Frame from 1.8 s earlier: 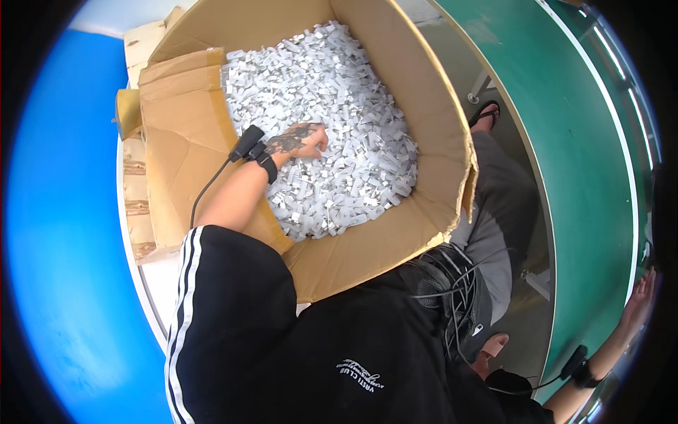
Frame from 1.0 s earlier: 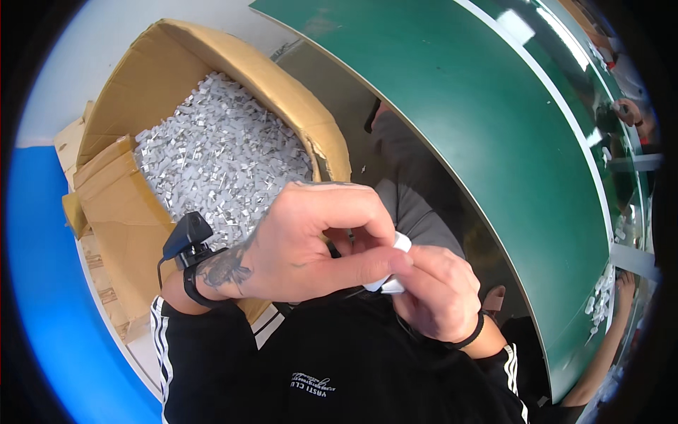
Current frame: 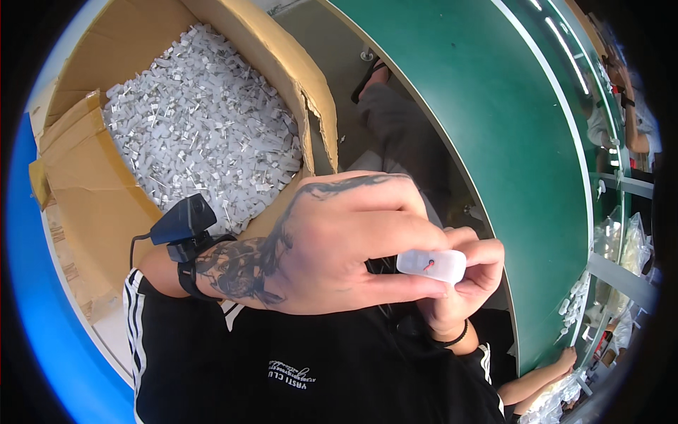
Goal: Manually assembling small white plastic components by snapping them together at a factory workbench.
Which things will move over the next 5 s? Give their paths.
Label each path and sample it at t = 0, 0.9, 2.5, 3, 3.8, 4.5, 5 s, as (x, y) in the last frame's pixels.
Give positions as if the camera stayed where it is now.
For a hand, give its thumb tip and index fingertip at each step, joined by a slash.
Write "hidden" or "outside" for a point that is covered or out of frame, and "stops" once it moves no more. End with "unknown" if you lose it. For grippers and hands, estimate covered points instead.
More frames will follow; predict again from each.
white plastic component with wired stem: (432, 265) (438, 284) hidden hidden hidden hidden hidden
white plastic component with wired stem: hidden hidden hidden (266, 142) (435, 248) (586, 168) hidden
left hand: (421, 288)/(444, 240) (427, 304)/(450, 263) (188, 157)/(190, 146) (246, 165)/(252, 139) (401, 259)/(427, 224) (197, 43)/(205, 39) (223, 143)/(213, 137)
right hand: (427, 269)/(442, 256) (428, 281)/(443, 269) (608, 251)/(611, 230) (323, 234)/(340, 152) (427, 246)/(425, 231) (593, 177)/(589, 161) (609, 185)/(604, 181)

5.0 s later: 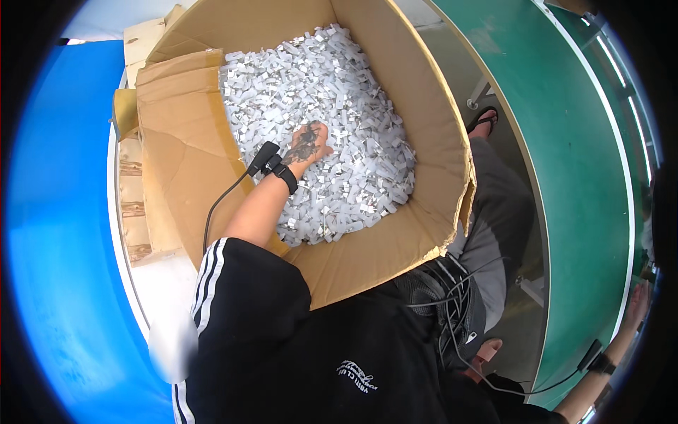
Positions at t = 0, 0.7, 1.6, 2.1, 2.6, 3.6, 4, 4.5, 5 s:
white plastic component with wired stem: hidden (367, 147) (471, 170) (530, 298) (524, 323) (613, 279) hidden hidden hidden
white plastic component with wired stem: hidden hidden hidden hidden hidden hidden hidden (535, 320) (553, 324)
left hand: (330, 149)/(322, 139) (363, 155)/(368, 142) (451, 176)/(458, 173) (508, 300)/(524, 287) (507, 327)/(535, 306) (444, 123)/(441, 117) (340, 147)/(341, 140) (454, 234)/(454, 193) (520, 342)/(545, 331)
right hand: (645, 288)/(643, 283) (592, 344)/(605, 324) (484, 288)/(531, 237) (526, 295)/(540, 295) (518, 317)/(522, 311) (611, 291)/(611, 268) unknown

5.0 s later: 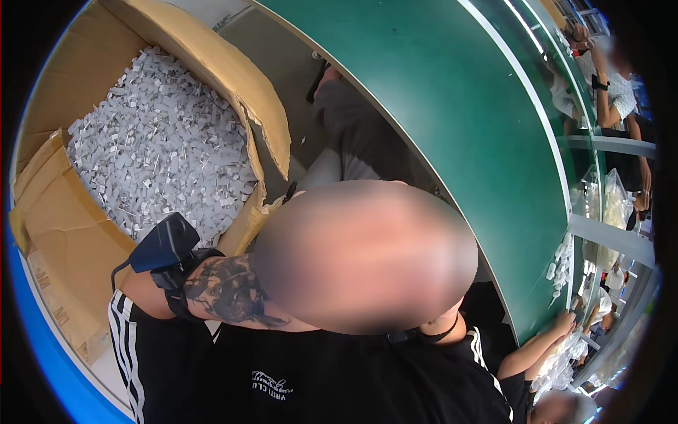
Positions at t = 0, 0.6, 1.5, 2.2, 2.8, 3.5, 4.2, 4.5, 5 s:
white plastic component with wired stem: (458, 227) (490, 221) hidden hidden hidden hidden hidden hidden hidden
white plastic component with wired stem: hidden hidden hidden hidden (190, 173) (318, 222) (317, 196) (327, 220) (367, 259)
left hand: (418, 268)/(439, 243) (409, 271)/(452, 247) (188, 174)/(190, 163) (199, 178)/(193, 176) (171, 184)/(168, 181) (306, 258)/(307, 212) (320, 221)/(324, 183) (329, 244)/(336, 205) (355, 267)/(370, 230)
right hand: (433, 261)/(433, 248) (478, 235)/(472, 208) (592, 209)/(597, 194) (520, 226)/(526, 202) (320, 235)/(317, 173) (347, 227)/(359, 215) (351, 202)/(357, 193) (361, 222)/(366, 216) (374, 263)/(383, 237)

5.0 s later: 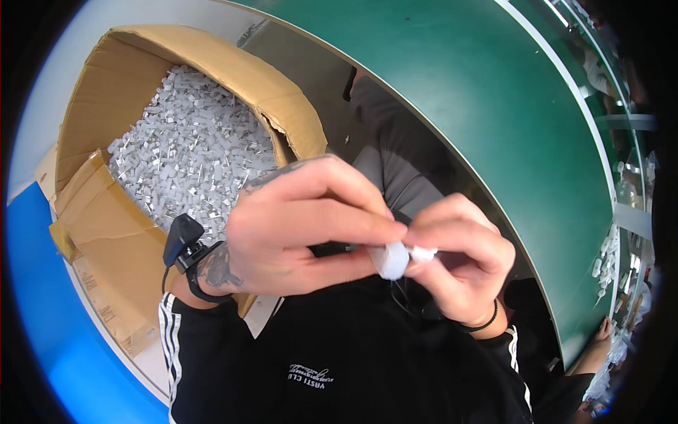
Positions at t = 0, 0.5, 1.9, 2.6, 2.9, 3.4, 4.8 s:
white plastic component with wired stem: (393, 260) (438, 259) (429, 278) (600, 124) (607, 96) hidden hidden
left hand: (379, 268)/(389, 231) (392, 273)/(407, 250) (407, 294)/(421, 255) (189, 152)/(188, 152) (225, 172)/(220, 160) (228, 147)/(224, 134) (395, 260)/(412, 217)
right hand: (399, 264)/(408, 238) (427, 256)/(431, 245) (422, 279)/(439, 263) (609, 141)/(598, 126) (622, 121)/(616, 114) (596, 223)/(601, 183) (415, 237)/(426, 226)

